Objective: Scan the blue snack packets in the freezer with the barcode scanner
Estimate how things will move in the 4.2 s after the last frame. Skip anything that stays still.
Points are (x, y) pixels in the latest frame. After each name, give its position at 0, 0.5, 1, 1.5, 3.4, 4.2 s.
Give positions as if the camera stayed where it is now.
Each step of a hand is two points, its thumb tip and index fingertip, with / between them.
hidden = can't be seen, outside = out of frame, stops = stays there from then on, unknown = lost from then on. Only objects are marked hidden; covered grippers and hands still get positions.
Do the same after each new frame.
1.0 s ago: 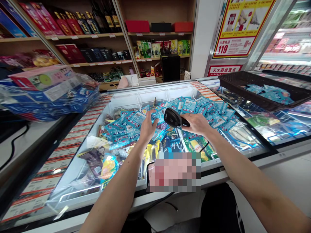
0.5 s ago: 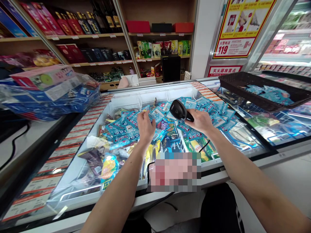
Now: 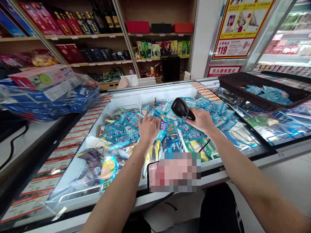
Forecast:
black barcode scanner: (182, 109) (185, 106) (184, 105) (184, 109) (180, 112) (178, 116)
left hand: (160, 121)/(159, 122) (158, 121)/(157, 116) (161, 121)/(162, 115) (163, 120)/(164, 114) (158, 116)/(156, 115) (158, 117)/(155, 113)
right hand: (187, 118)/(188, 110) (188, 116)/(191, 108) (188, 114)/(190, 104) (189, 116)/(190, 108) (186, 120)/(185, 112) (184, 125)/(184, 116)

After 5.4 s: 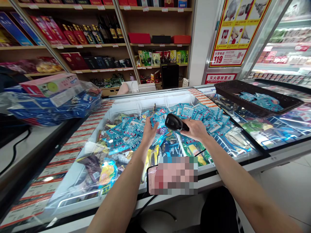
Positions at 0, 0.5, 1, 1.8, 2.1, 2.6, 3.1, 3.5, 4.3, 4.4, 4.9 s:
black barcode scanner: (175, 123) (176, 123) (180, 116) (181, 116) (181, 115) (181, 115) (181, 116) (181, 117) (179, 119) (178, 119) (178, 121)
blue snack packet: hidden hidden hidden hidden hidden hidden (164, 127) (164, 127) (160, 120) stops
right hand: (182, 131)/(181, 122) (182, 131)/(181, 122) (185, 125)/(186, 118) (186, 124)/(187, 116) (186, 124)/(187, 117) (186, 124)/(187, 117) (185, 124)/(187, 118) (185, 124)/(187, 118) (184, 126)/(185, 119) (184, 127)/(184, 119) (182, 129)/(183, 121)

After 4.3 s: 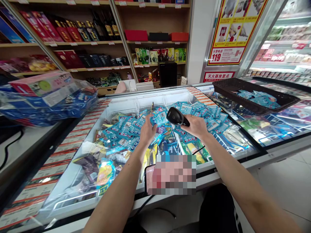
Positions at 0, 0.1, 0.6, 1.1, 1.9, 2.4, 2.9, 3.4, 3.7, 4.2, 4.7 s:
black barcode scanner: (177, 117) (176, 118) (175, 119) (175, 120) (175, 120) (175, 120) (175, 119) (175, 120) (175, 120) (185, 110) (188, 108)
left hand: (156, 125)/(153, 116) (156, 125)/(153, 116) (156, 125)/(153, 116) (157, 125)/(153, 116) (157, 125)/(154, 116) (157, 125)/(154, 116) (156, 125)/(154, 116) (156, 124)/(152, 116) (155, 125)/(152, 116) (156, 125)/(154, 114) (164, 126)/(165, 118)
right hand: (182, 125)/(183, 117) (182, 126)/(182, 118) (180, 128)/(181, 120) (180, 128)/(181, 120) (180, 128)/(181, 120) (180, 128)/(180, 119) (180, 128)/(181, 119) (180, 128)/(181, 120) (180, 128)/(181, 120) (188, 118)/(191, 112) (190, 116)/(194, 112)

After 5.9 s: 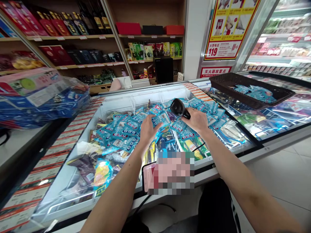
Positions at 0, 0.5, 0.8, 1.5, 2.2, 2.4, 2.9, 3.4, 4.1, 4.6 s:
black barcode scanner: (179, 109) (176, 112) (174, 116) (173, 118) (172, 118) (172, 118) (172, 119) (173, 117) (175, 115) (180, 111)
blue snack packet: (161, 120) (154, 117) (154, 117) (154, 117) (154, 117) (154, 117) (154, 117) (153, 117) (149, 116) hidden
left hand: (162, 123)/(156, 116) (154, 120)/(150, 114) (153, 120)/(149, 114) (153, 120)/(149, 114) (154, 120)/(150, 114) (154, 120)/(150, 114) (154, 120)/(150, 114) (153, 120)/(149, 114) (153, 123)/(154, 118) (154, 123)/(154, 119)
right hand: (182, 117)/(185, 110) (181, 119)/(182, 112) (180, 122)/(179, 116) (179, 125)/(178, 118) (179, 125)/(178, 118) (179, 125)/(178, 118) (178, 125)/(178, 118) (179, 124)/(179, 117) (181, 122)/(181, 115) (186, 119)/(187, 112)

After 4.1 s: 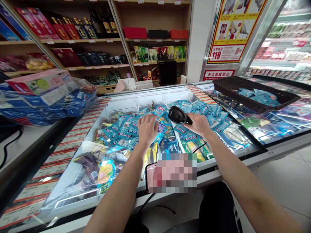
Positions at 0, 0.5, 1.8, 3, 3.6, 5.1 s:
black barcode scanner: (179, 116) (184, 112) (188, 116) (190, 120) (185, 124) (185, 122)
blue snack packet: hidden hidden (169, 126) (166, 119) stops
left hand: (157, 123)/(159, 118) (158, 123)/(158, 120) (177, 129)/(174, 122) (166, 124)/(164, 115) stops
right hand: (185, 123)/(185, 116) (190, 120)/(190, 113) (193, 123)/(193, 116) (193, 129)/(194, 125) (191, 131)/(190, 123) (190, 129)/(191, 122)

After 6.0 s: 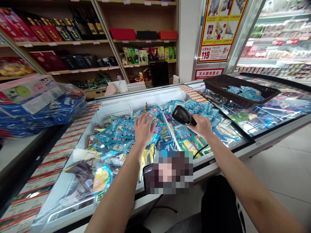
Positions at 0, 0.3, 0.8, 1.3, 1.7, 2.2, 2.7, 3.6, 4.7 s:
black barcode scanner: (183, 116) (183, 116) (184, 115) (183, 117) (187, 110) (187, 112) (187, 112) (175, 124) (172, 126)
blue snack packet: hidden hidden hidden hidden (173, 110) (171, 118) (171, 129) (149, 120) (153, 118)
left hand: (155, 124)/(155, 117) (154, 124)/(154, 120) (154, 123)/(154, 118) (167, 106)/(164, 102) (174, 106)/(170, 102) (174, 117)/(171, 110) (175, 132)/(168, 123) (149, 123)/(146, 114) (151, 122)/(151, 114)
right hand: (188, 123)/(189, 117) (188, 123)/(189, 117) (189, 122)/(190, 116) (189, 123)/(188, 117) (191, 117)/(193, 112) (191, 119)/(192, 113) (191, 119)/(193, 114) (183, 129)/(180, 120) (180, 130)/(178, 124)

